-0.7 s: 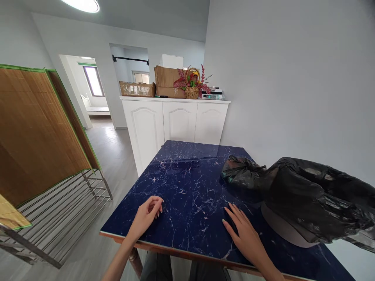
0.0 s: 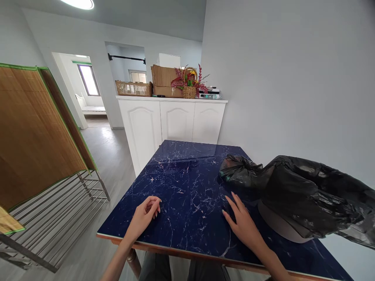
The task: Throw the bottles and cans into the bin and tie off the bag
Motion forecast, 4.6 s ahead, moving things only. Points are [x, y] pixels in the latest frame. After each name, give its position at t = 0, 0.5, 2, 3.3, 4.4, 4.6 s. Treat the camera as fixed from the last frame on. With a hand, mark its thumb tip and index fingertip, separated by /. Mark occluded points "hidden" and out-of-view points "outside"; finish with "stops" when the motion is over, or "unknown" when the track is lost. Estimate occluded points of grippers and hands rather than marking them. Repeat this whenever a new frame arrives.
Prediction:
small black plastic bag: [240, 173] [239, 170] [207, 190] [198, 191] [205, 203] [206, 203]
left hand: [161, 200]/[161, 204] [161, 200]/[161, 204] [167, 199]/[167, 202] [190, 196]/[189, 188] [161, 195]/[167, 180] [168, 191]/[174, 184]
right hand: [224, 211]/[225, 196] [231, 173]/[240, 167] [214, 190]/[211, 187] [204, 200]/[194, 192] [231, 227]/[226, 224] [234, 224]/[229, 220]

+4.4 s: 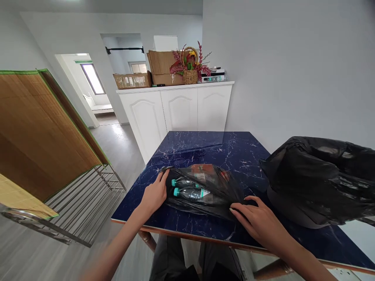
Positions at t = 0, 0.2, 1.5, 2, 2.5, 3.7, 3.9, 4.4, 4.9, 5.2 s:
clear water bottle with teal cap: [186, 183] [186, 183] [143, 152] [153, 155] stops
clear water bottle with teal cap: [192, 193] [192, 193] [192, 193] [192, 193] [192, 193] [132, 173] [140, 167] [146, 164] stops
left hand: [164, 185]/[170, 170] [171, 181]/[176, 174] [130, 137]/[129, 134] [152, 141]/[148, 138] [177, 181]/[177, 176] [116, 156]/[118, 151] [131, 149]/[130, 147] [147, 150]/[138, 144] [197, 194]/[202, 188] [203, 177]/[203, 164]
right hand: [234, 212]/[229, 210] [237, 210]/[232, 206] [239, 207]/[236, 202] [239, 208]/[237, 201] [240, 208]/[237, 201] [239, 208]/[237, 202] [240, 208]/[237, 201] [238, 216]/[235, 203] [210, 189]/[201, 179] [217, 178]/[216, 166]

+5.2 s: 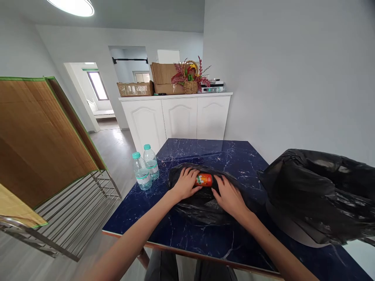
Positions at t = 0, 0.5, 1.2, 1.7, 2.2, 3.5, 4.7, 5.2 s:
small black plastic bag: [204, 198] [208, 203] [208, 203] [208, 203] [208, 203] [208, 203] [201, 212] [204, 220]
orange soda can: [203, 180] [198, 179] [132, 194] [132, 192] stops
orange soda can: [228, 187] [231, 189] [227, 191] [228, 195] [227, 195] [110, 215] [118, 204] [118, 204]
left hand: [201, 187]/[201, 174] [196, 193]/[195, 174] [135, 195]/[124, 181] [139, 191]/[125, 175] unknown
right hand: [215, 188]/[215, 176] [229, 193]/[229, 178] [226, 195]/[226, 182] [230, 202]/[232, 188] [228, 202]/[231, 189] [223, 216]/[221, 201] [216, 223]/[205, 213] unknown

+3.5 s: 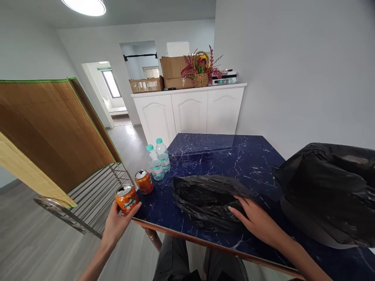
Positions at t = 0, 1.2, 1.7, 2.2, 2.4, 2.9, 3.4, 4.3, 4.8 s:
small black plastic bag: [211, 201] [211, 201] [213, 209] [215, 217] [205, 212] [197, 215] [199, 212] [206, 196] [218, 208]
orange soda can: [127, 200] [134, 191] stops
left hand: [140, 202]/[131, 198] [183, 185]/[185, 177] [198, 188]/[205, 181] [195, 178]/[190, 184] [179, 173]/[177, 178] [168, 192]/[164, 197] [176, 211]/[179, 193] [185, 202]/[183, 185] [180, 206]/[181, 190]
right hand: [232, 207]/[231, 193] [225, 213]/[214, 203] unknown

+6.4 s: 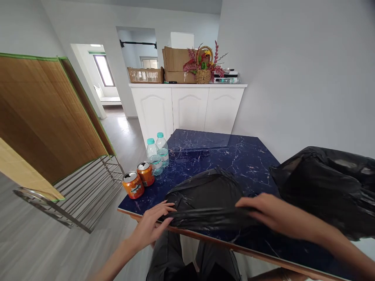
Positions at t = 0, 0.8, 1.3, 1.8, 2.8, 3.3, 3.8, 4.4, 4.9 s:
small black plastic bag: [210, 201] [202, 195] [198, 199] [206, 198] [206, 192] [207, 193] [204, 194] [212, 184] [250, 176]
left hand: [171, 217]/[173, 218] [174, 207]/[180, 192] [160, 229]/[171, 213] [191, 205]/[199, 190] [191, 221]/[194, 199] [193, 187]/[195, 180] [197, 203]/[203, 188] [177, 197]/[181, 187] [178, 197]/[181, 188]
right hand: [245, 209]/[234, 211] [196, 186]/[193, 175] [199, 212]/[193, 183] unknown

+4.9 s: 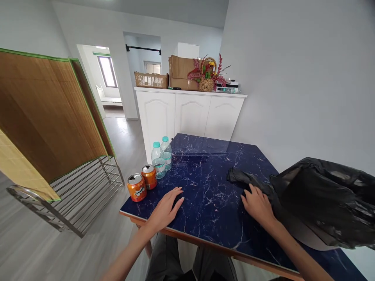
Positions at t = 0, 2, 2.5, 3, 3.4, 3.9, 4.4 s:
small black plastic bag: [251, 183] [288, 185] stops
gray bin with black liner: [325, 203] hidden hidden hidden [232, 180] [235, 179] [235, 179]
left hand: [182, 201]/[185, 192] [183, 204]/[184, 195] [183, 204]/[184, 195] [183, 204]/[184, 195] [183, 204]/[185, 196] [180, 183]/[182, 179] [171, 138]/[167, 134]

